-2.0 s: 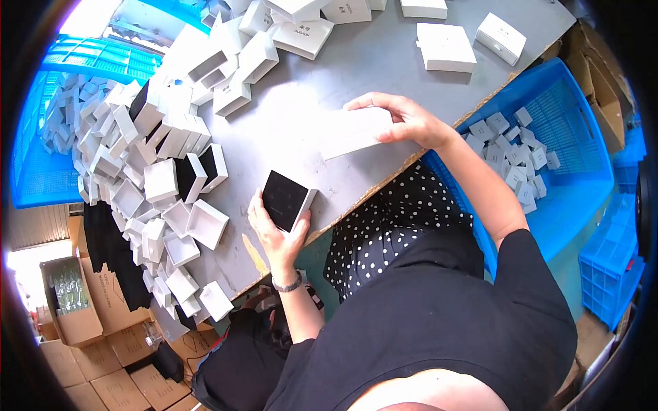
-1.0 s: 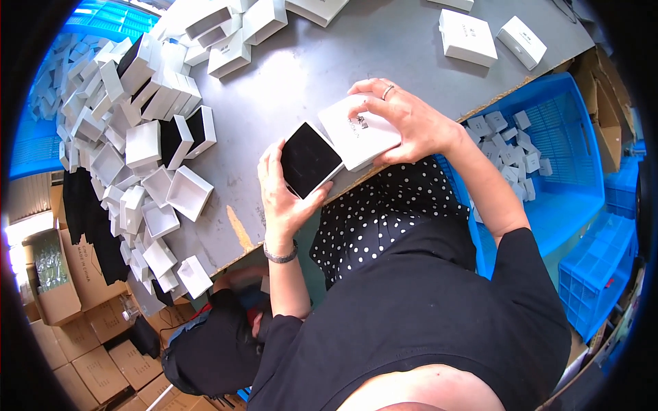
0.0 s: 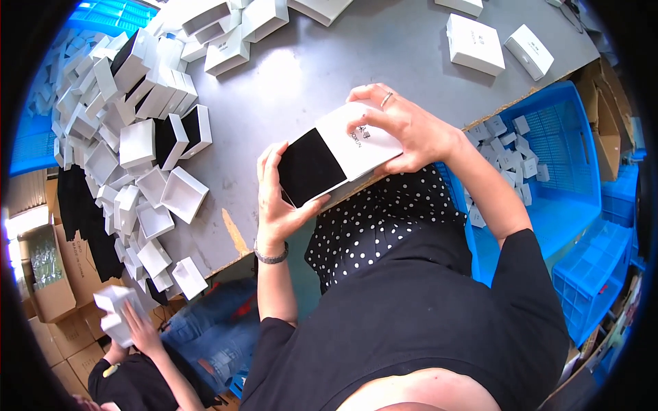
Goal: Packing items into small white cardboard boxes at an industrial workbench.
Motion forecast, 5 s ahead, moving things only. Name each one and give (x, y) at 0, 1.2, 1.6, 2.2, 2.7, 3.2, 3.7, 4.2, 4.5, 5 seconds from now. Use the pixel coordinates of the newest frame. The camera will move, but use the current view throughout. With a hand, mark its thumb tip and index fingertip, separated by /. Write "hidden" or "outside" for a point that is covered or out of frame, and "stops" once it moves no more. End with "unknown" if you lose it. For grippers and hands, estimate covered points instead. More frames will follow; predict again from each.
white box tray with black insert: (311, 167) (359, 122) (400, 99) (405, 91) (412, 78) (416, 61) (320, 91) (382, 128) (382, 135) hidden
white printed box sleeve: (360, 139) (577, 34) (585, 40) stops
white printed box sleeve: hidden outside outside (549, 3) (547, 10) (527, 68) (442, 106) (435, 126) (427, 131) (479, 126)
left hand: (326, 193)/(286, 141) (373, 154)/(334, 93) (403, 116)/(378, 68) (403, 123)/(384, 57) (416, 108)/(394, 47) (418, 88)/(388, 34) (340, 109)/(289, 75) (378, 159)/(368, 91) (382, 168)/(374, 93) (283, 149)/(248, 126)
right hand: (381, 165)/(351, 127) (563, 39)/(576, 38) (552, 9)/(560, 5) (545, 10)/(545, 1) (567, 20)/(554, 11) (542, 66)/(522, 52) (419, 122)/(421, 52) (433, 159)/(421, 96) (432, 158)/(405, 103) (478, 150)/(476, 105)

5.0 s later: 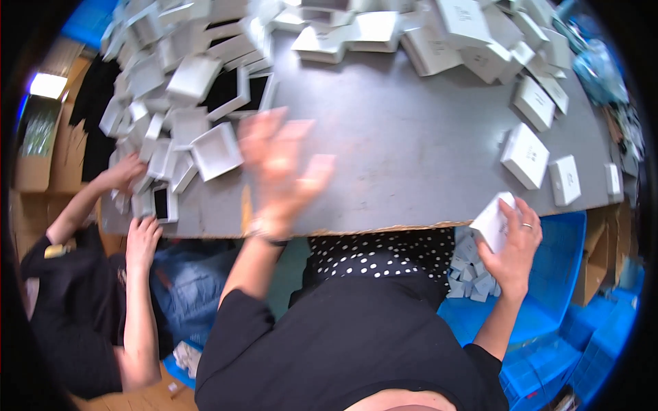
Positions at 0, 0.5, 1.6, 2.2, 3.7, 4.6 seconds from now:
closed white drawer box: (524, 156) (491, 135) (493, 174) hidden hidden hidden
closed white drawer box: (564, 180) (564, 180) (564, 180) (566, 180) (569, 195) (569, 195)
empty white box tray: (217, 151) (325, 161) (398, 153) (404, 157) (361, 164) (301, 75)
white printed box sleeve: (535, 104) (535, 104) (535, 104) (535, 104) (458, 114) (465, 107)
left hand: (325, 164)/(305, 127) (317, 190)/(310, 161) (371, 184)/(373, 146) (372, 185)/(379, 152) (359, 194)/(349, 135) (289, 85)/(272, 53)
right hand: (483, 238)/(500, 203) (452, 151)/(479, 121) (477, 199)/(494, 163) (545, 187)/(572, 172) (451, 144)/(454, 110) (437, 136)/(435, 113)

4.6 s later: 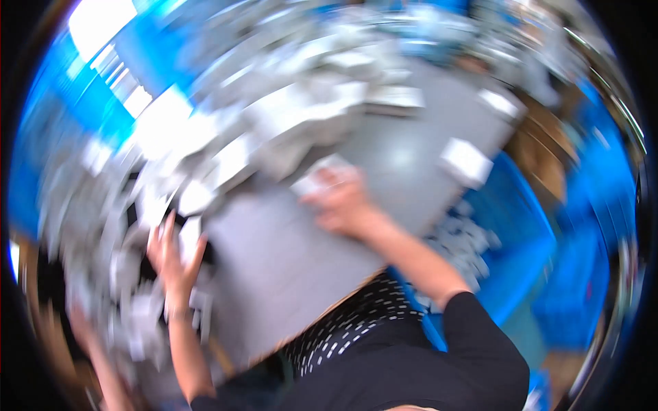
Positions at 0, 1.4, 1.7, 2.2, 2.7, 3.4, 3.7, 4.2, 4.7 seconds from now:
white printed box sleeve: (321, 179) (330, 249) (330, 254) (327, 255) (327, 258) (325, 261) (314, 260) (313, 267) (437, 234)
white box tray with black insert: hidden (277, 267) (289, 269) (297, 272) (298, 271) (285, 270) (283, 268) (286, 277) hidden
left hand: (189, 245)/(164, 225) (290, 286)/(284, 254) (303, 289)/(291, 254) (307, 296)/(300, 258) (310, 294)/(300, 254) (294, 280)/(280, 248) (299, 279)/(264, 235) (302, 275)/(270, 232) (217, 319)/(184, 308)
right hand: (318, 215)/(303, 200) (335, 271)/(313, 239) (343, 269)/(316, 240) (346, 269)/(312, 243) (344, 276)/(313, 246) (331, 282)/(304, 251) (323, 277)/(298, 249) (322, 285)/(295, 261) (427, 235)/(429, 201)

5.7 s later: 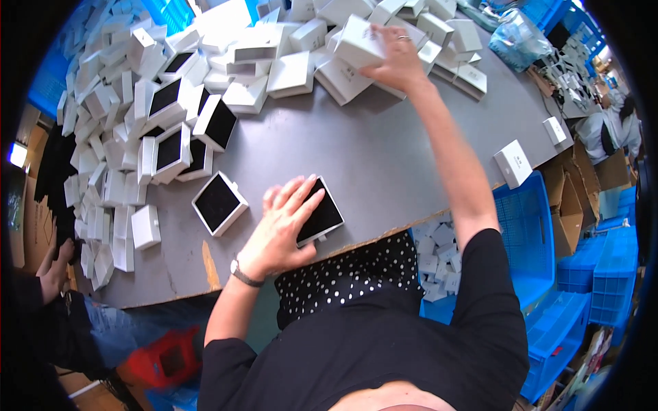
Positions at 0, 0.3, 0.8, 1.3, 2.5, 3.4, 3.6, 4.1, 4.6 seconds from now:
white box tray with black insert: (315, 212) (312, 195) (344, 210) (359, 229) (346, 220) hidden hidden hidden hidden
white printed box sleeve: (361, 43) (389, 165) (355, 191) (355, 202) (358, 207) (398, 205) (445, 213) hidden hidden
white box tray with black insert: (219, 202) (219, 202) (219, 202) (219, 202) (219, 202) (219, 202) (218, 196) (272, 190) (311, 196)
white printed box sleeve: (341, 79) (341, 79) (341, 79) (341, 79) (341, 79) (341, 79) (341, 79) (337, 153) (350, 185)
left hand: (305, 240)/(319, 193) (314, 231)/(309, 185) (318, 227)/(313, 190) (315, 245)/(331, 203) (316, 246)/(318, 176) (291, 200)/(268, 165) (243, 198)/(220, 174) (294, 238)/(287, 216) (308, 230)/(314, 206)
right hand: (362, 70)/(374, 23) (394, 194)/(392, 151) (353, 222)/(354, 174) (357, 231)/(349, 189) (370, 235)/(351, 198) (412, 233)/(397, 195) (432, 197)/(423, 156) (350, 170)/(327, 118) (357, 212)/(335, 160)

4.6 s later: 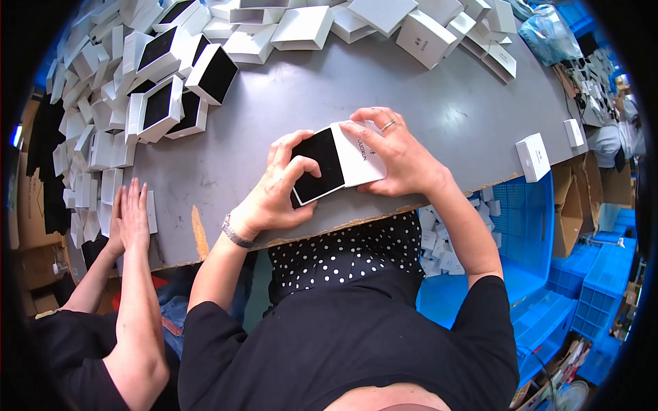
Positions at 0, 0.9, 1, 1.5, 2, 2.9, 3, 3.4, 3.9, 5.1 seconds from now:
white printed box sleeve: (360, 153) (404, 175) (455, 191) hidden hidden hidden hidden hidden hidden hidden
white box tray with black insert: (213, 74) (213, 74) (211, 72) (268, 132) (322, 147) (343, 169) (336, 169) (344, 167) (348, 171) hidden
white printed box sleeve: (302, 28) (302, 28) (302, 28) (359, 118) (398, 147) (379, 161) (374, 163) (380, 160) (382, 161) hidden
white box tray with black insert: hidden hidden hidden hidden hidden hidden hidden hidden (145, 218) (253, 172)
white printed box sleeve: (425, 39) (425, 39) (425, 39) (425, 39) (425, 39) (425, 39) (425, 39) (425, 39) (425, 39) (436, 61)
left hand: (309, 199)/(317, 173) (296, 127)/(277, 79) (213, 87)/(203, 61) (248, 143)/(242, 114) (306, 178)/(317, 134) (339, 199)/(344, 152) (344, 192)/(322, 125) (354, 162)/(329, 114) (341, 147)/(335, 121) (280, 191)/(234, 147)
right hand: (365, 183)/(346, 124) (401, 206)/(389, 153) (413, 158)/(400, 111) (346, 101)/(326, 72) (407, 178)/(394, 111) (384, 187)/(362, 126) (383, 190)/(361, 129) (386, 185)/(366, 128) (386, 188)/(363, 131) (435, 61)/(452, 35)

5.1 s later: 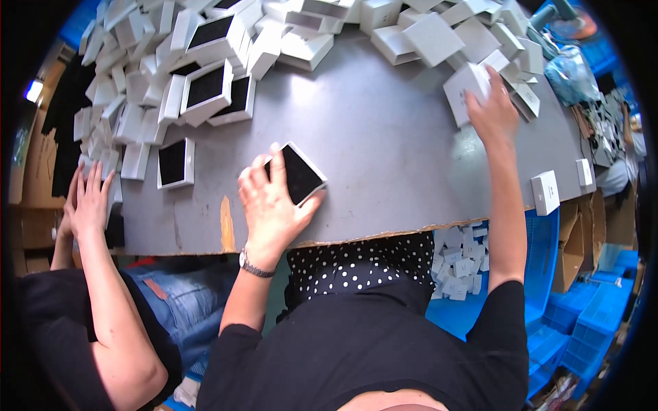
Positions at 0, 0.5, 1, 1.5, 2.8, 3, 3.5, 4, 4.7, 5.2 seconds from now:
white box tray with black insert: (296, 175) (322, 186) (349, 189) (353, 193) (349, 196) (345, 207) hidden hidden hidden hidden
white printed box sleeve: (469, 94) (414, 195) (403, 202) (394, 193) (389, 186) (382, 196) (466, 198) hidden hidden hidden
white box tray with black insert: hidden hidden (166, 164) (166, 164) (166, 164) (166, 164) (171, 157) (270, 188) (330, 173) (347, 200)
white printed box sleeve: hidden (457, 92) (457, 92) (457, 92) (457, 92) (457, 92) (457, 92) (432, 129) (397, 209) (392, 197)
left hand: (312, 197)/(273, 148) (322, 224)/(303, 161) (338, 216)/(353, 157) (346, 222)/(359, 175) (330, 163)/(327, 119) (342, 169)/(341, 123) (190, 160)/(162, 135) (277, 201)/(253, 157) (331, 202)/(314, 147) (345, 225)/(341, 163)
right hand: (468, 93)/(486, 70) (409, 225)/(414, 167) (405, 224)/(405, 170) (390, 220)/(385, 166) (390, 213)/(380, 157) (390, 220)/(375, 169) (456, 218)/(474, 174) (433, 155)/(437, 117) (401, 240)/(387, 185) (398, 216)/(396, 157)

